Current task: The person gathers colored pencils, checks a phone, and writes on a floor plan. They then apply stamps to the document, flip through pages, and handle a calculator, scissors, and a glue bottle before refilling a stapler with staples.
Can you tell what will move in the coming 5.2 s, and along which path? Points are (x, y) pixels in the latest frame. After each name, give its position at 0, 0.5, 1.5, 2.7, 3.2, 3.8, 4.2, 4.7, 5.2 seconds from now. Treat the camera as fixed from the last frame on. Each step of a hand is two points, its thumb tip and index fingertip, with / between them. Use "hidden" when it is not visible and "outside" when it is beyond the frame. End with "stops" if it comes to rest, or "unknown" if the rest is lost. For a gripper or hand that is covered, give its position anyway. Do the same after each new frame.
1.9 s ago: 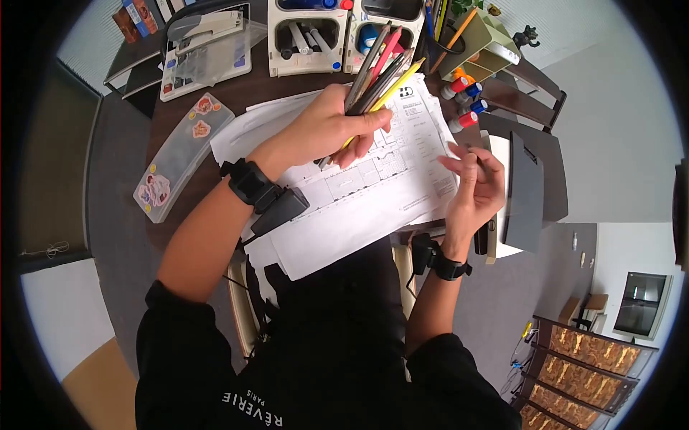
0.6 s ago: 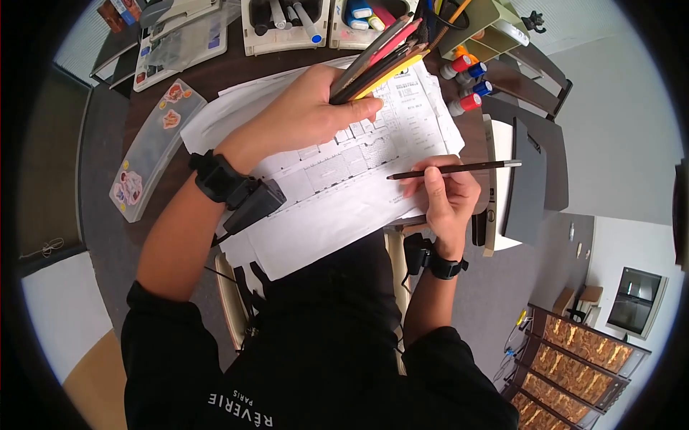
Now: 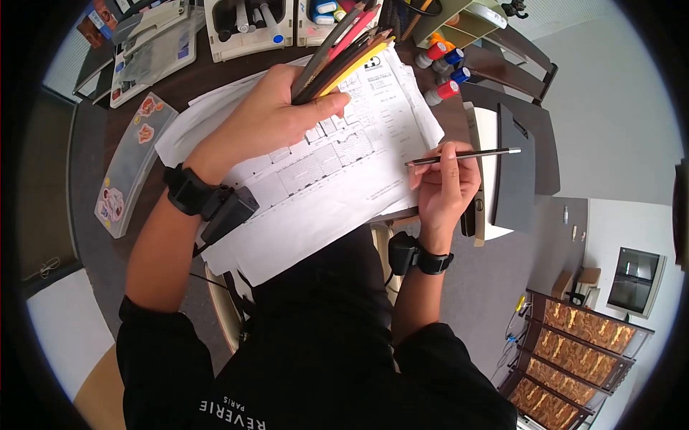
dark pencil with silver end: (463, 156) (457, 157) (440, 167) (432, 169) (426, 171) (426, 169) stops
right hand: (448, 148)/(440, 146) (433, 150)/(428, 149) (406, 163)/(411, 158) (383, 171)/(390, 169) (375, 176)/(384, 173) (378, 169)/(385, 168) stops

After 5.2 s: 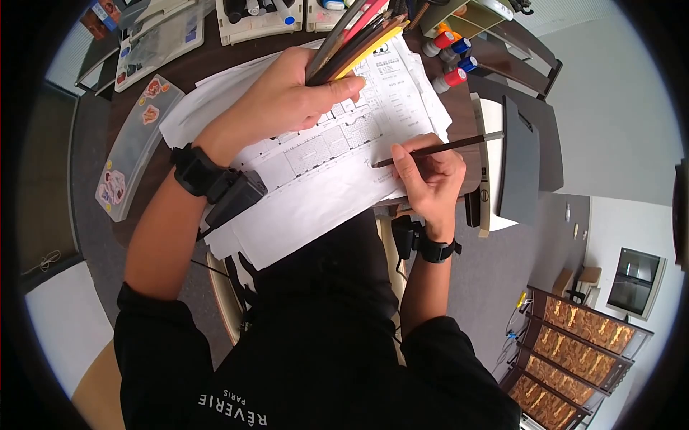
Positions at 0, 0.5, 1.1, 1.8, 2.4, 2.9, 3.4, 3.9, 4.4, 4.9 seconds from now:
dark pencil with silver end: (437, 147) (436, 151) (451, 143) (447, 153) (443, 153) (443, 153) (450, 154) (445, 155) stops
right hand: (391, 151)/(397, 154) (392, 152)/(397, 156) (412, 141)/(414, 139) (401, 155)/(405, 151) (397, 156)/(401, 153) (397, 156)/(401, 153) (404, 152)/(410, 150) (401, 155)/(403, 153) stops

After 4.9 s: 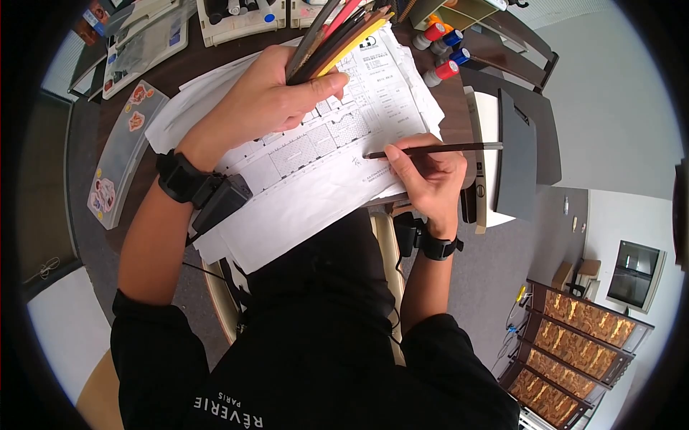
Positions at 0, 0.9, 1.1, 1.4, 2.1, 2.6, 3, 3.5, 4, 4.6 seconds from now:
dark pencil with silver end: (433, 148) (436, 148) (437, 146) (437, 146) (446, 143) stops
right hand: (389, 152)/(393, 154) (391, 150)/(393, 148) (391, 151)/(394, 150) (393, 149)/(397, 151) (405, 140)/(405, 136) (405, 146)/(405, 144) stops

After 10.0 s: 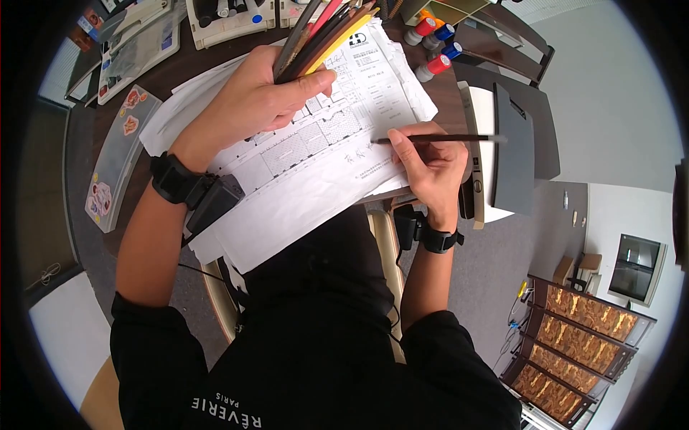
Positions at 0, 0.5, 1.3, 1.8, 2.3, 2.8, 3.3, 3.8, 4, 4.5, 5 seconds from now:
bunch of colored pencils: hidden (316, 46) (313, 38) (325, 62) (321, 69) (320, 70) (310, 61) (245, 23) (245, 21) (255, 21) (256, 20)
dark pencil with silver end: (439, 138) (458, 139) (410, 98) (356, 89) (329, 103) (330, 111) (349, 94) (265, 27) (262, 14) hidden hidden
red and grey stamp: (434, 67) (434, 67) (434, 67) (434, 67) (434, 67) (434, 67) (434, 67) (434, 67) (434, 67) (438, 71) (449, 107)
right hand: (393, 137)/(395, 139) (420, 126)/(418, 121) (384, 128)/(399, 147) (319, 132)/(347, 145) (346, 117)/(357, 107) (353, 106)/(364, 90) (330, 123)/(346, 119) (404, 109)/(400, 107) (475, 100)/(472, 89) (431, 76)/(439, 77) (441, 109)/(449, 111)

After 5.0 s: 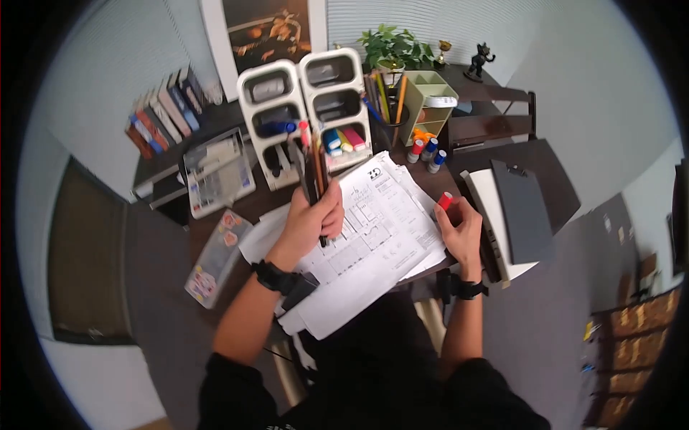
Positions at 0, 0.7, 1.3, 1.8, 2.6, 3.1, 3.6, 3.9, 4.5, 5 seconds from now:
bunch of colored pencils: (312, 177) (391, 72) (388, 82) (389, 98) stops
red and grey stamp: (444, 203) (461, 208) (463, 208) (461, 208) (459, 207) (468, 208) (387, 211) (364, 220) (400, 195) (347, 218)
grey stamp cap: hidden hidden hidden hidden hidden hidden (373, 222) (351, 220) (337, 203) (328, 199)
left hand: (335, 181)/(331, 204) (416, 61)/(406, 82) (408, 70)/(398, 71) (405, 41)/(386, 32) (386, 61)/(400, 71) (388, 213)/(401, 190) (375, 240)/(373, 204) (358, 234)/(361, 209) (341, 215)/(347, 203) (334, 202)/(337, 202)
right hand: (438, 207)/(445, 205) (451, 214)/(457, 210) (453, 216)/(457, 213) (452, 216)/(456, 212) (448, 214)/(453, 212) (454, 217)/(461, 203) (381, 218)/(378, 211) (365, 222)/(369, 209) (429, 188)/(417, 183) (358, 219)/(364, 195)

